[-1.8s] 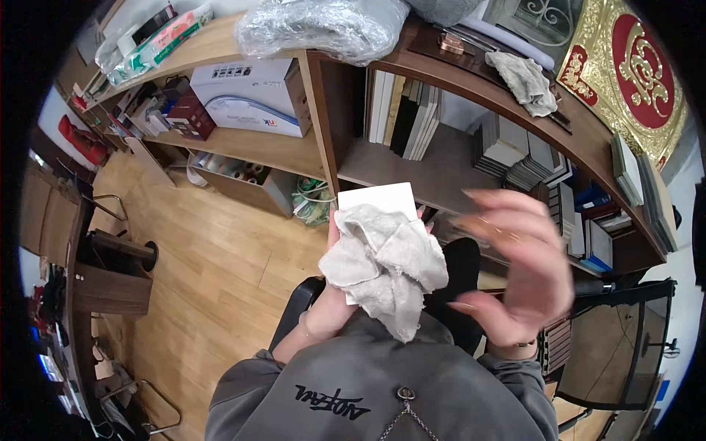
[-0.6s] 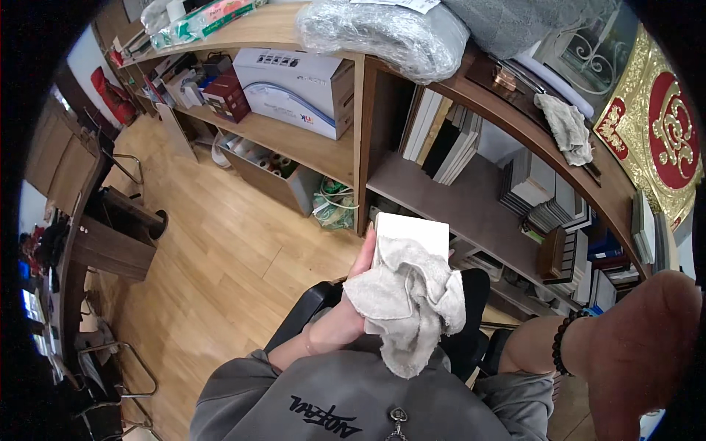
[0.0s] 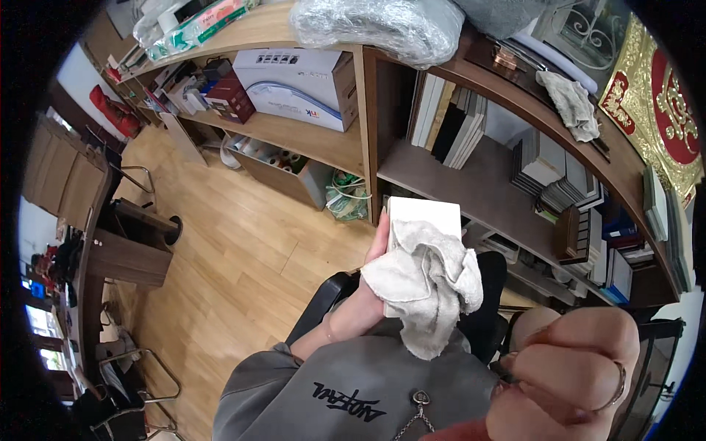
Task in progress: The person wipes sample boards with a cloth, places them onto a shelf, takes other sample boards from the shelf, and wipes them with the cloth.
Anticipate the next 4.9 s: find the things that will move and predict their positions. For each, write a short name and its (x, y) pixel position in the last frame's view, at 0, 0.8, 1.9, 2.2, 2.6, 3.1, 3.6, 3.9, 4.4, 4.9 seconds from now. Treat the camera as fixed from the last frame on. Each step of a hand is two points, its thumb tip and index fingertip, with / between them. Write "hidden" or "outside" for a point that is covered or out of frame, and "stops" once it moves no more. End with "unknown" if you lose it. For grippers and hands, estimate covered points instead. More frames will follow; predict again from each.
light grey wiping cloth: (424, 281) (402, 265) (492, 235) (519, 249) (408, 269) (411, 264) (427, 268) (460, 228) (469, 242) (448, 277)
plain white sample board: (425, 223) (410, 209) (394, 228) (402, 221) (417, 209) (419, 203) (438, 211) (402, 204) (408, 208) (414, 208)
left hand: (384, 213)/(438, 214) (370, 202)/(427, 198) (349, 196)/(403, 183) unknown
right hand: (422, 377)/(490, 401) (397, 334)/(418, 269) (518, 224)/(516, 213) (545, 204)/(535, 206) (396, 347)/(412, 243) (455, 224)/(463, 209) (461, 222)/(469, 201) (521, 196)/(512, 192) (488, 246)/(461, 223) (484, 240)/(450, 227)

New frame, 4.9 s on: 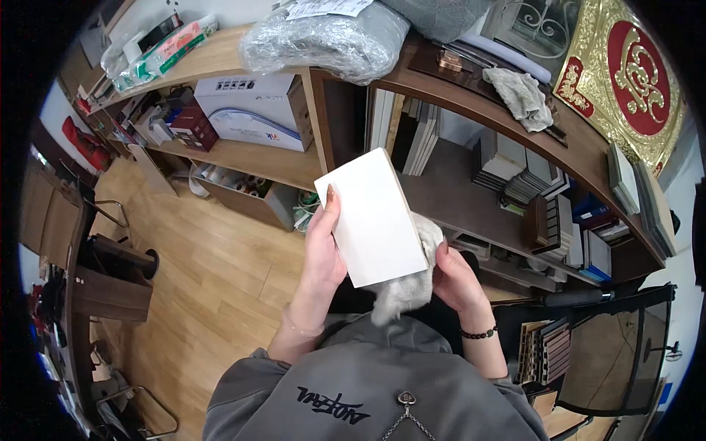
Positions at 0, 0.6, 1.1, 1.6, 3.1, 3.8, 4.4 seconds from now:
light grey wiping cloth: (414, 281) (401, 231) (383, 216) (358, 261) (408, 299) (417, 305) (438, 313)
plain white sample board: (372, 218) (359, 205) (354, 242) (363, 211) (271, 235) (316, 235) (356, 235)
left hand: (337, 194)/(356, 183) (372, 247)/(360, 188) (313, 222)/(373, 192) (318, 206)/(380, 188) (218, 235)/(271, 191) unknown
right hand: (444, 241)/(411, 233) (395, 272)/(402, 238) (399, 240)/(378, 211) (387, 300)/(359, 292) (398, 288)/(417, 287) (409, 283)/(413, 292) (449, 291)/(456, 290)

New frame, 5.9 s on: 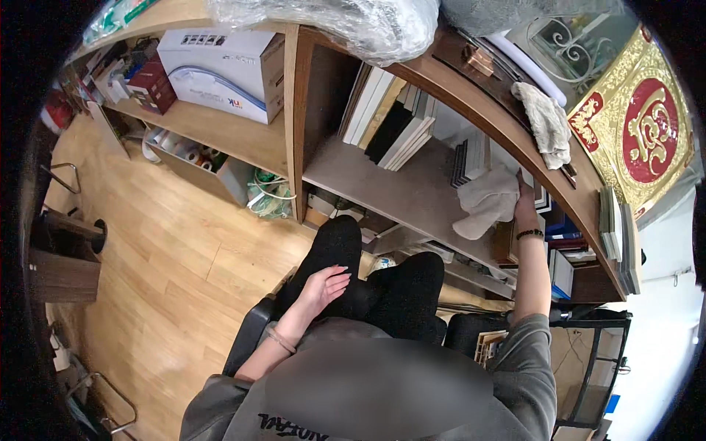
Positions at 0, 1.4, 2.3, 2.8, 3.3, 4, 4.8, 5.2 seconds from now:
light grey wiping cloth: (485, 202) (446, 252) (454, 273) (454, 273) (451, 274) (481, 327) (443, 319) (440, 317)
white sample board marked 07: (612, 220) (612, 220) (612, 220) (612, 220) (612, 220) (612, 220) (612, 215) (609, 200)
left hand: (333, 267)/(344, 268) (459, 264)/(459, 244) (469, 284)/(467, 264) (470, 285)/(467, 262) (465, 287)/(462, 264) (504, 307)/(498, 284) (608, 208)/(594, 206) (603, 188)/(588, 185)
right hand: (522, 175)/(513, 172) (495, 145)/(502, 139) (504, 146)/(498, 140) (497, 131)/(498, 128) (486, 133)/(493, 126) (479, 314)/(465, 298) (458, 318)/(452, 304) (458, 316)/(450, 303)

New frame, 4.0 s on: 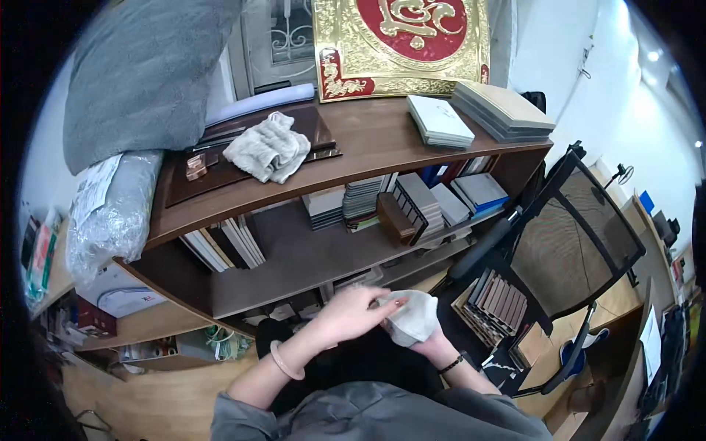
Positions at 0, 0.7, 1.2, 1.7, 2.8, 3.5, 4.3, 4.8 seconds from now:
light grey wiping cloth: (413, 316) (399, 328) (396, 328) (417, 302) (369, 418) (415, 369) (446, 335) (428, 360)
white sample board marked 07: (440, 117) (434, 113) (415, 108) (385, 205) (323, 418) (369, 421) (365, 429) (380, 436)
left hand: (396, 293)/(386, 277) (427, 113)/(417, 126) (404, 107)/(392, 119) (339, 233)/(342, 255) (337, 431)/(336, 417) (362, 433)/(358, 416) outside/(345, 425) outside/(354, 425)
right hand: (411, 305)/(389, 303) (411, 317)/(395, 311) (410, 315)/(394, 311) (459, 289)/(409, 281) (359, 414)/(349, 395) (391, 378)/(392, 348) (455, 332)/(446, 308) (448, 336)/(450, 321)

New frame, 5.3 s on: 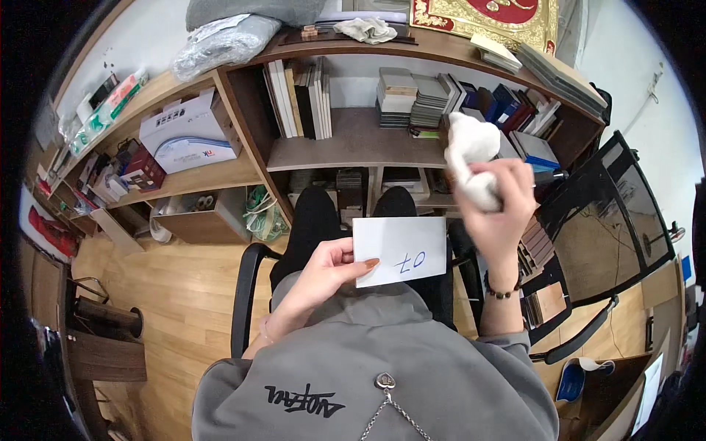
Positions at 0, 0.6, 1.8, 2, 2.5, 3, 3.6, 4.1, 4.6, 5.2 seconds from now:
light grey wiping cloth: (472, 157) (394, 249) (410, 227) (411, 252) (417, 217) (422, 181) (438, 228) (389, 235) (413, 186) (390, 177)
white sample board marked 07: (399, 250) (362, 256) (350, 242) (349, 246) (330, 223) (336, 221) (333, 221) (339, 230) (363, 222) (339, 204)
left hand: (369, 263)/(375, 249) (362, 271)/(376, 253) (334, 242)/(344, 235) (331, 244)/(338, 239) (299, 219)/(307, 216) (298, 219)/(308, 216) (309, 219)/(317, 217) (329, 233)/(337, 231) (334, 234)/(340, 225) (328, 234)/(324, 207)
right hand: (453, 196)/(468, 176) (386, 243)/(388, 211) (434, 238)/(430, 184) (439, 258)/(434, 235) (438, 205)/(437, 199) (475, 184)/(465, 176) (474, 211)/(476, 162) (405, 218)/(414, 163) (406, 218)/(393, 170) (397, 221)/(367, 191)

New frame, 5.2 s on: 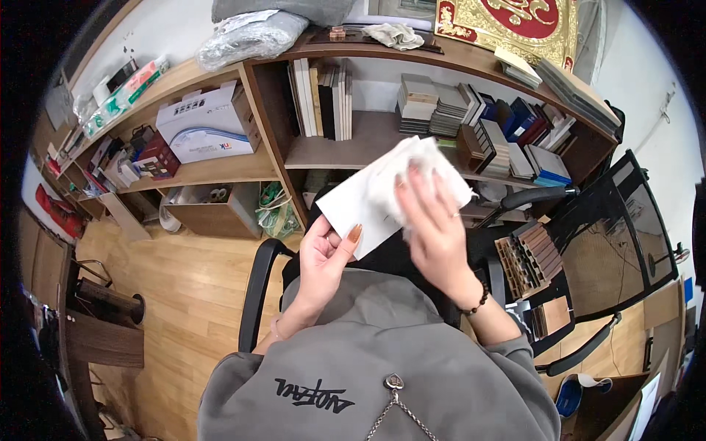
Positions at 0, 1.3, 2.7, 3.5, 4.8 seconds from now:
light grey wiping cloth: (417, 182) (430, 222) (523, 235) (456, 247) (450, 202)
white sample board marked 07: (364, 204) (358, 172) (560, 182) (406, 216) (396, 205)
left hand: (352, 232)/(349, 205) (340, 222)/(330, 201) (317, 411)/(365, 313) (323, 184)/(370, 133) (318, 199)/(396, 190)
right hand: (420, 225)/(395, 194) (470, 202)/(434, 188) (557, 212)/(532, 182) (446, 227)/(454, 193) (421, 225)/(437, 180)

